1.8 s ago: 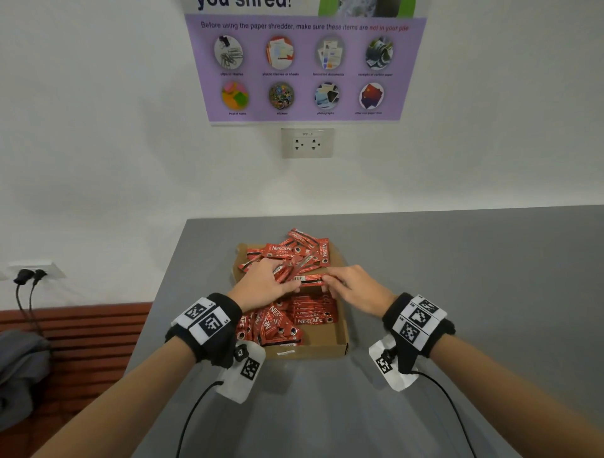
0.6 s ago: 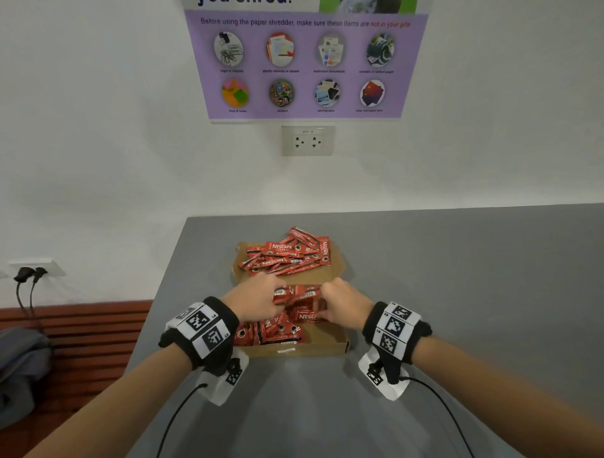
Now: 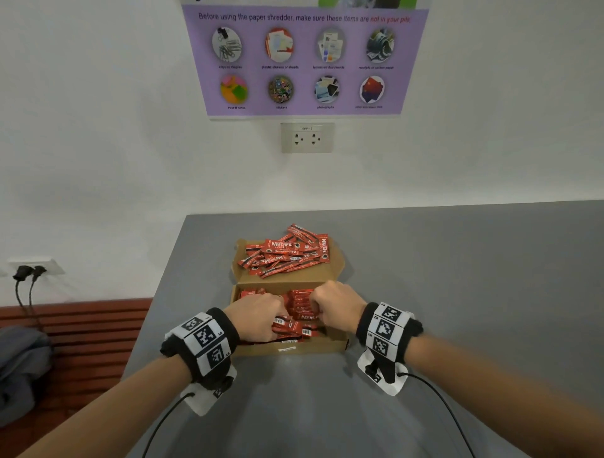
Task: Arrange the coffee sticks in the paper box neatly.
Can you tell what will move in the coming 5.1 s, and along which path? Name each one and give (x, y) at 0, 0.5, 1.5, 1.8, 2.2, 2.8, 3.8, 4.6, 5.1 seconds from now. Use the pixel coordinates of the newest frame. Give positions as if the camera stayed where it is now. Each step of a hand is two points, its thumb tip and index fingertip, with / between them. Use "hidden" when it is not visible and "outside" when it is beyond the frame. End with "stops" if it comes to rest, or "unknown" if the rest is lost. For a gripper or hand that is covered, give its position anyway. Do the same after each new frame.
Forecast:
bunch of red coffee sticks: (286, 325) (288, 325) (289, 308) (292, 308) (291, 302) (292, 303) (289, 273) (280, 270) (278, 271)
left hand: (283, 332)/(285, 331) (283, 331)/(288, 326) (286, 319)/(289, 313) (288, 319)/(293, 311) (285, 311)/(289, 306) (285, 312)/(287, 311) (305, 284)/(299, 282) (298, 283)/(296, 281) (295, 282)/(293, 283)
right hand: (322, 307)/(318, 310) (314, 312)/(314, 310) (310, 324)/(310, 304) (321, 334)/(329, 313) (323, 324)/(326, 312) (321, 330)/(327, 313) (316, 274)/(312, 271) (308, 283)/(304, 283) (311, 289)/(307, 284)

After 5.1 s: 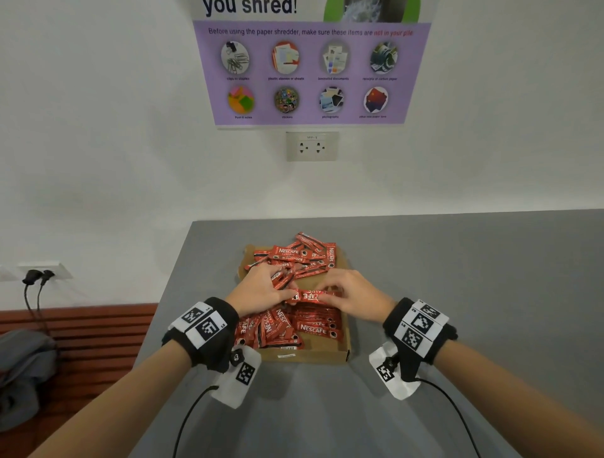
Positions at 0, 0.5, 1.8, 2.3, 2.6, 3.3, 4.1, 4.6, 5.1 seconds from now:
bunch of red coffee sticks: (282, 278) (298, 276) (296, 311) (305, 310) (306, 310) (308, 310) (308, 309) (293, 259) (281, 260)
red Nescafe coffee stick: (310, 296) (312, 265) (312, 317) (319, 321) (319, 321) (319, 320) (319, 322) (317, 324) hidden
left hand: (299, 289)/(298, 289) (316, 283)/(312, 281) (299, 323)/(296, 315) (307, 325)/(302, 312) (310, 328)/(303, 310) (308, 326)/(300, 308) (309, 328)/(304, 311) (308, 263)/(304, 254) (296, 252)/(297, 254)
right hand: (315, 296)/(311, 291) (315, 271)/(311, 265) (324, 322)/(324, 322) (334, 322)/(334, 309) (339, 318)/(336, 315) (338, 317)/(338, 314) (338, 318)/(337, 318) (317, 300)/(326, 299) (312, 279)/(308, 291)

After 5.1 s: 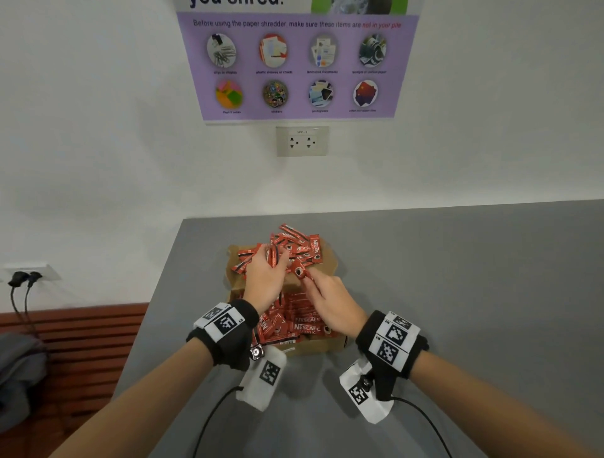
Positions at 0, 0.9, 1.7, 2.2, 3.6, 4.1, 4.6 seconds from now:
bunch of red coffee sticks: (273, 256) (289, 274) (292, 307) (295, 311) (304, 306) stops
red Nescafe coffee stick: (298, 269) (319, 280) (307, 327) (308, 331) (317, 324) stops
left hand: (287, 248)/(289, 250) (314, 284)/(306, 268) (290, 326)/(292, 314) (297, 330)/(296, 312) (308, 320)/(301, 307) (306, 321)/(302, 308) (300, 324)/(300, 309)
right hand: (304, 275)/(300, 287) (310, 284)/(315, 274) (318, 332)/(317, 324) (319, 331)/(319, 315) (328, 335)/(335, 311) (338, 313)/(334, 311) (334, 316)/(334, 313)

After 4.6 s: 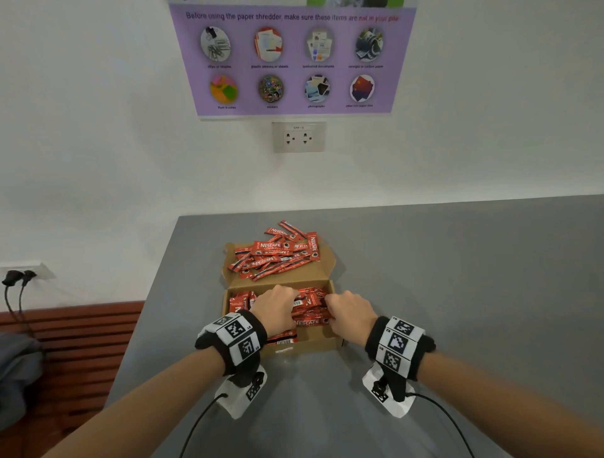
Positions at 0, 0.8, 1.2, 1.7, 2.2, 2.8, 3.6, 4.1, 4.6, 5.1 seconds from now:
bunch of red coffee sticks: (301, 302) (300, 300) (301, 295) (297, 283) (284, 280) (270, 277) (286, 267) (280, 274) (283, 296) (286, 300)
red Nescafe coffee stick: hidden hidden hidden (307, 280) (302, 282) (301, 276) (319, 302) (309, 292) (302, 312) (301, 316)
left hand: (297, 321)/(297, 306) (295, 324)/(296, 305) (307, 323)/(302, 297) (314, 306)/(312, 290) (309, 293)/(304, 289) (289, 286)/(284, 278) (309, 280)/(302, 269) (296, 287)/(291, 284) (294, 313)/(291, 305) (295, 320)/(291, 303)
right hand: (331, 313)/(331, 310) (331, 316)/(331, 308) (327, 322)/(327, 306) (299, 287)/(296, 273) (312, 273)/(309, 279) (316, 277)/(316, 275) (303, 281)/(315, 257) (314, 299)/(311, 297) (310, 319)/(311, 316) (313, 318)/(315, 314)

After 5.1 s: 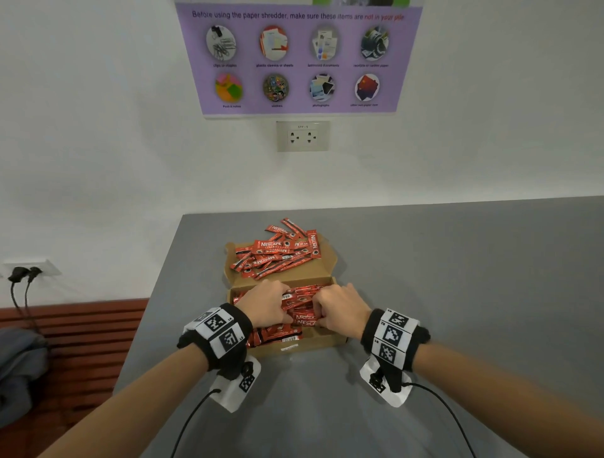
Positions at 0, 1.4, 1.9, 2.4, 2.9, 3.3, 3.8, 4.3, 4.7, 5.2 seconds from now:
bunch of red coffee sticks: (289, 298) (292, 294) (291, 295) (291, 292) (291, 290) (298, 284) (282, 276) (288, 280) (286, 277) (283, 282)
red Nescafe coffee stick: hidden hidden hidden hidden hidden hidden (312, 283) (314, 282) (306, 281) (309, 301)
left hand: (298, 319)/(294, 302) (300, 315)/(294, 298) (299, 312)/(295, 296) (298, 312)/(294, 300) (299, 313)/(294, 297) (310, 301)/(308, 287) (301, 277)/(298, 279) (312, 286)/(310, 290) (299, 279)/(309, 271) (302, 297)/(298, 297)
right hand: (316, 317)/(318, 313) (333, 313)/(335, 310) (326, 318)/(331, 311) (326, 310)/(327, 310) (328, 308)/(329, 310) (311, 286)/(310, 261) (322, 277)/(327, 285) (322, 274)/(321, 276) (315, 281)/(306, 272) (319, 296)/(318, 294)

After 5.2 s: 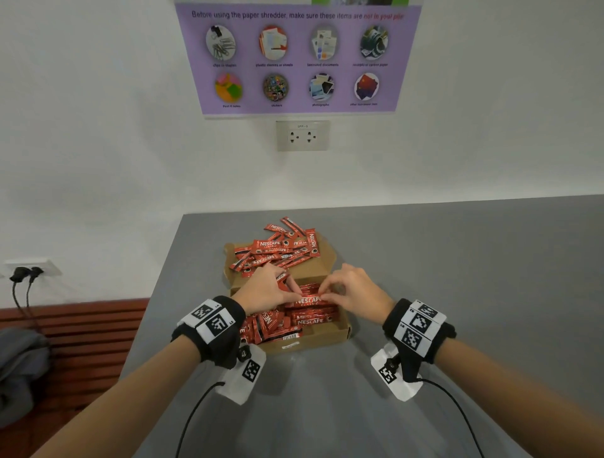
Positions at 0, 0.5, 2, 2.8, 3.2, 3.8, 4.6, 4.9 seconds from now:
bunch of red coffee sticks: (283, 281) (297, 299) (294, 290) (294, 275) hidden hidden hidden hidden
red Nescafe coffee stick: (310, 300) (313, 315) hidden hidden hidden hidden hidden hidden
red Nescafe coffee stick: hidden hidden (304, 285) (308, 269) (333, 278) (317, 291) (311, 320) (307, 325)
red Nescafe coffee stick: hidden hidden hidden (304, 279) (296, 252) (313, 268) (289, 329) (285, 331)
left hand: (302, 296)/(298, 296) (308, 317)/(303, 313) (304, 306)/(309, 298) (305, 283)/(305, 277) (286, 257)/(294, 275) (307, 277)/(310, 281) (298, 342)/(302, 331) (297, 344)/(296, 332)
right hand: (319, 295)/(318, 293) (325, 312)/(324, 313) (311, 282)/(308, 283) (322, 269)/(322, 286) (341, 261)/(351, 280) (305, 279)/(303, 276) (320, 319)/(316, 319) (318, 321)/(313, 318)

